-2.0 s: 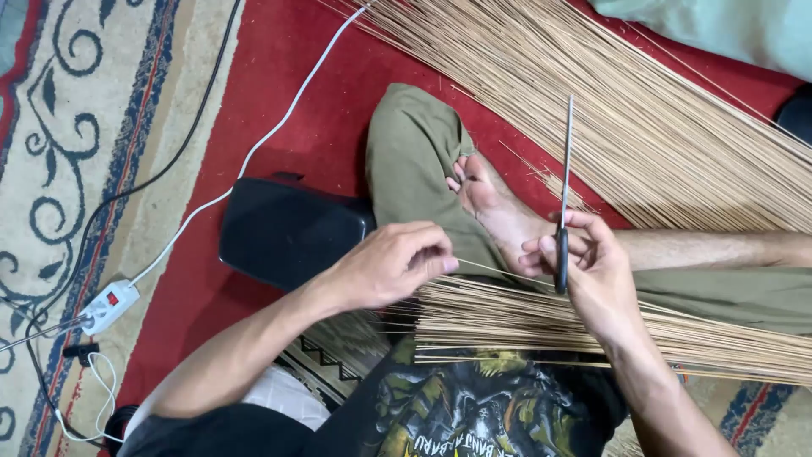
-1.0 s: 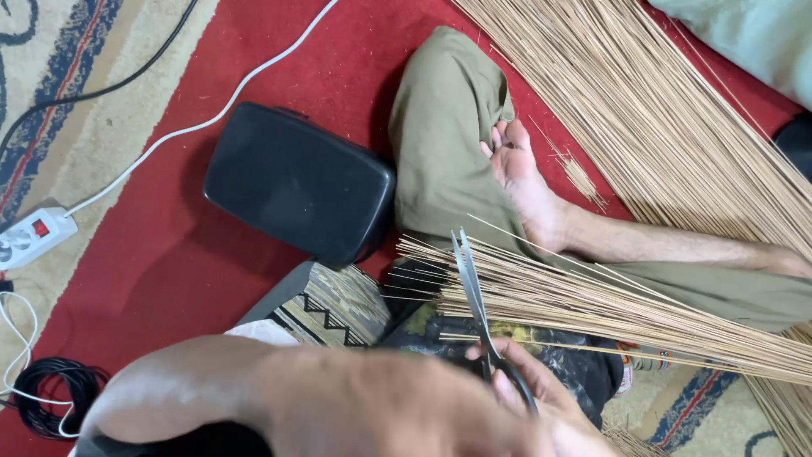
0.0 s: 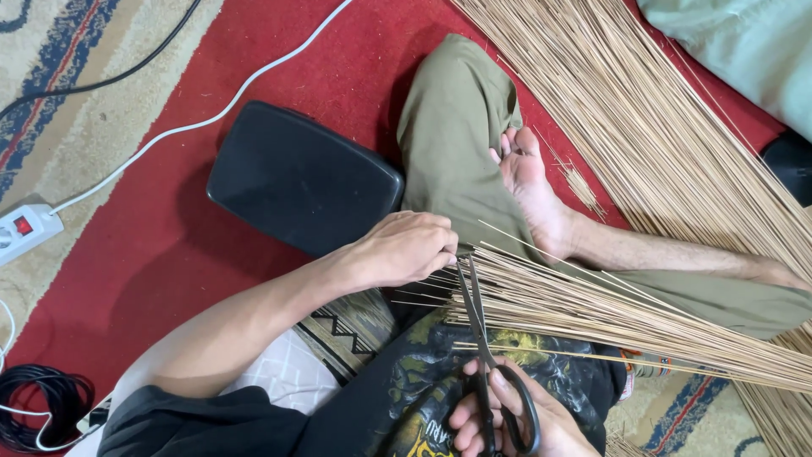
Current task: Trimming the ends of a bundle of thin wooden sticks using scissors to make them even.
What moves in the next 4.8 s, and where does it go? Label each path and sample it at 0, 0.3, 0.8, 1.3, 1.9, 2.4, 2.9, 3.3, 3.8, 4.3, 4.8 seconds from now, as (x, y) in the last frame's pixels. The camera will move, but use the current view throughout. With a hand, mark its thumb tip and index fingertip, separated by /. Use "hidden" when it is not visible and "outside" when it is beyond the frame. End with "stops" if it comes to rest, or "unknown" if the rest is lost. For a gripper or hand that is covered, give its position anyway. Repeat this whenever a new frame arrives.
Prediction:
black-handled scissors: (485, 353) (479, 350) (468, 335) (462, 320) (462, 312) (463, 310) (465, 311) (465, 311) (461, 311) (535, 252) (584, 195)
short wooden stick offcut: hidden hidden hidden hidden hidden hidden hidden hidden hidden (462, 234) (556, 211)
left hand: (451, 255)/(443, 254) (451, 252)/(442, 255) (448, 255)/(439, 255) (450, 257)/(441, 257) (451, 257)/(442, 258) (452, 257)/(444, 258) (452, 258)/(448, 260) (452, 257)/(448, 260) (444, 251)/(436, 253) (457, 232)/(449, 233) (541, 213)/(536, 212)
right hand: (498, 368)/(465, 368) (493, 366)/(461, 368) (474, 347)/(448, 348) (463, 331)/(441, 330) (463, 323)/(442, 324) (464, 323)/(442, 320) (464, 326)/(445, 328) (464, 326)/(445, 327) (457, 329)/(442, 323) (517, 274)/(515, 249) (551, 221)/(575, 194)

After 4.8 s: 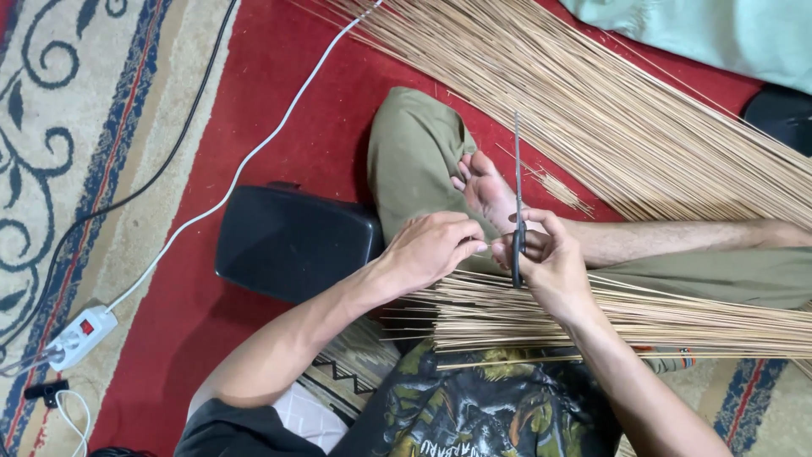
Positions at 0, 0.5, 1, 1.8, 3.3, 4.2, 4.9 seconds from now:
black-handled scissors: (519, 218) (559, 202) (586, 197) (588, 187) (593, 185) (535, 252) (443, 386)
short wooden stick offcut: (495, 239) (527, 221) hidden hidden hidden hidden hidden
left hand: (478, 245)/(477, 243) (520, 224)/(519, 223) (542, 214)/(542, 218) (562, 184)/(556, 204) (556, 186)/(556, 183) (419, 273)/(412, 271) (380, 287)/(385, 288)
right hand: (491, 249)/(513, 218) (537, 228)/(558, 205) (568, 225)/(587, 203) (579, 215)/(589, 193) (584, 205)/(594, 189) (529, 279)/(520, 258) (445, 409)/(431, 400)

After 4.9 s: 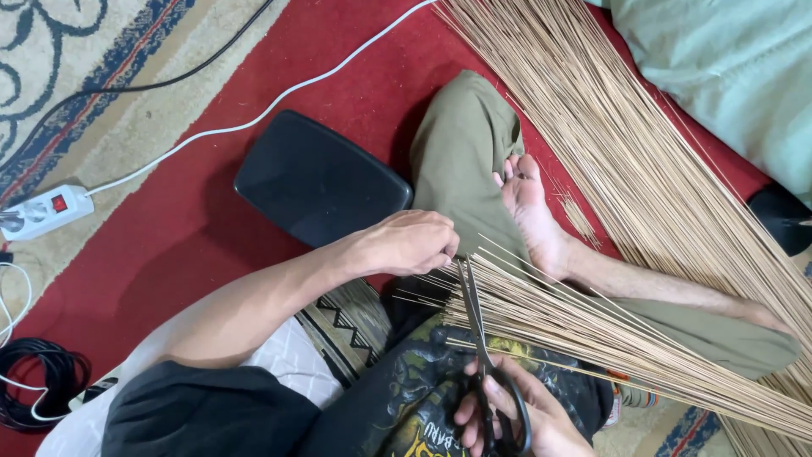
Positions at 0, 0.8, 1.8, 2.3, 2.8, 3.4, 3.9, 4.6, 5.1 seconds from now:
black-handled scissors: (483, 358) (475, 349) (462, 318) (460, 316) (460, 316) (460, 316) (460, 314) (464, 301) (464, 302)
right hand: (486, 378)/(464, 369) (478, 365)/(457, 364) (462, 328)/(446, 329) (459, 327)/(444, 326) (457, 328)/(443, 329) (457, 328)/(444, 327) (457, 326)/(444, 327) (458, 312)/(450, 315) (457, 315)/(451, 324)

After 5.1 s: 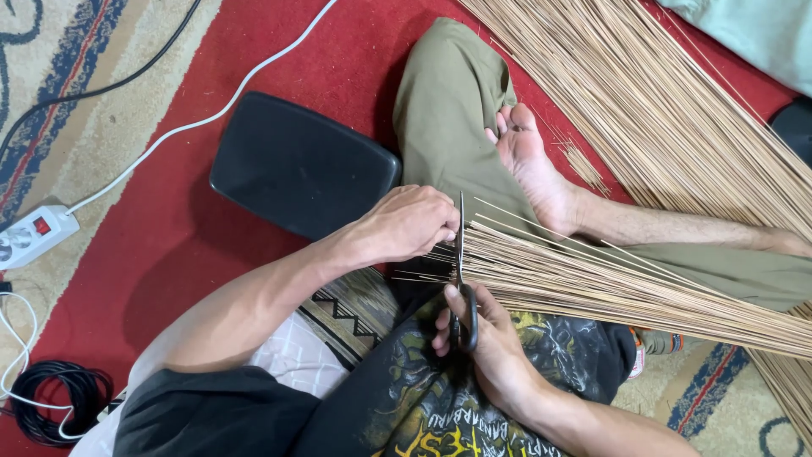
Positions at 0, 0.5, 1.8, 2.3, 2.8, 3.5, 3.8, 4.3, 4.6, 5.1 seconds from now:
black-handled scissors: (459, 278) (461, 280) (470, 260) (582, 185) (628, 192) (643, 183) (624, 174) (604, 171) stops
short wooden stick offcut: hidden hidden (460, 180) (536, 205) (596, 203) (600, 183) hidden hidden hidden hidden
left hand: (445, 230)/(447, 233) (445, 231)/(448, 232) (447, 183)/(454, 176) (527, 202)/(532, 198) (596, 199)/(604, 198) (588, 178)/(589, 181) (581, 172)/(576, 176) (587, 165)/(575, 168) (581, 170)/(570, 174) (572, 168)/(568, 172)
right hand: (452, 293)/(449, 302) (457, 295)/(447, 298) (458, 285)/(451, 269) (549, 206)/(573, 185) (592, 208)/(617, 193) (621, 188)/(640, 187) (606, 182)/(624, 178) (592, 189)/(603, 176) stops

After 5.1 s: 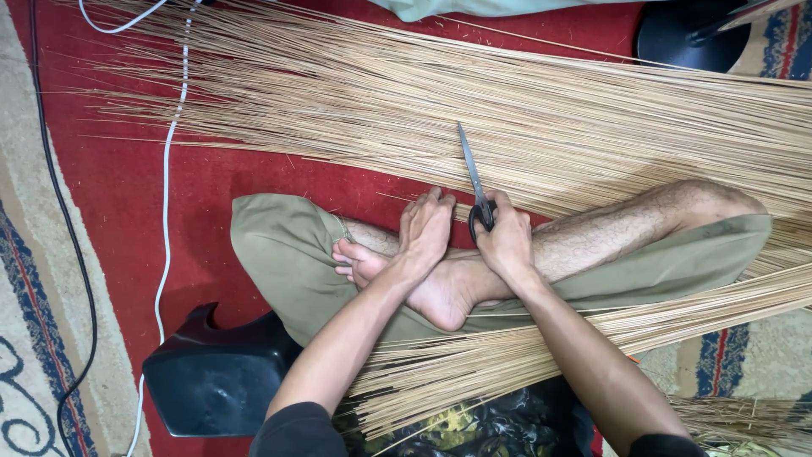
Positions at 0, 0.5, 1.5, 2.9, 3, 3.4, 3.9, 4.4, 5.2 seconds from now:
black-handled scissors: (480, 197) (480, 197) (483, 204) outside outside outside outside outside (364, 450)
left hand: (449, 210)/(453, 209) (445, 207)/(453, 202) (452, 246)/(460, 236) (320, 416)/(323, 401) (321, 412)/(322, 402) (316, 408)/(320, 401) (312, 407)/(317, 402) (315, 398)/(323, 395) (321, 395)/(327, 392)
right hand: (475, 225)/(483, 198) (476, 226)/(483, 199) (478, 232)/(483, 203) outside outside outside outside outside outside/(363, 456)

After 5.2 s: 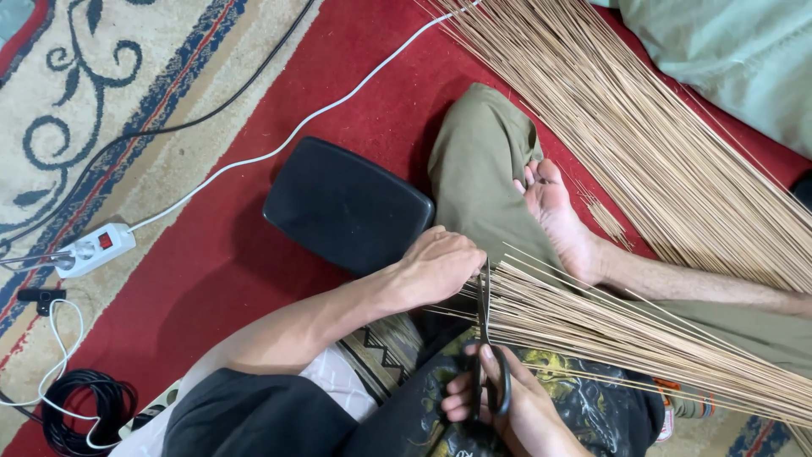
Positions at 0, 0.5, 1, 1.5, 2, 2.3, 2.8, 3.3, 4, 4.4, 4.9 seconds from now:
black-handled scissors: (485, 338) (483, 326) (482, 322) (484, 322) (485, 319) (482, 312) (482, 316) (480, 317) (487, 318) (484, 328) (546, 247)
left hand: (474, 267)/(468, 273) (471, 266)/(466, 272) (473, 265)/(466, 271) (477, 268)/(469, 271) (480, 267)/(474, 274) (478, 268)/(471, 274) (474, 275)/(473, 279) (469, 272)/(466, 278) (470, 272)/(471, 277) (455, 258)/(458, 262) (462, 263)/(469, 271)
right hand: (490, 346)/(463, 352) (487, 329)/(465, 341) (486, 326)/(463, 337) (484, 331)/(463, 337) (486, 329)/(465, 330) (484, 321)/(464, 324) (483, 326)/(464, 330) (481, 327)/(462, 333) (482, 330)/(470, 328) (483, 340)/(467, 334) (509, 276)/(537, 244)

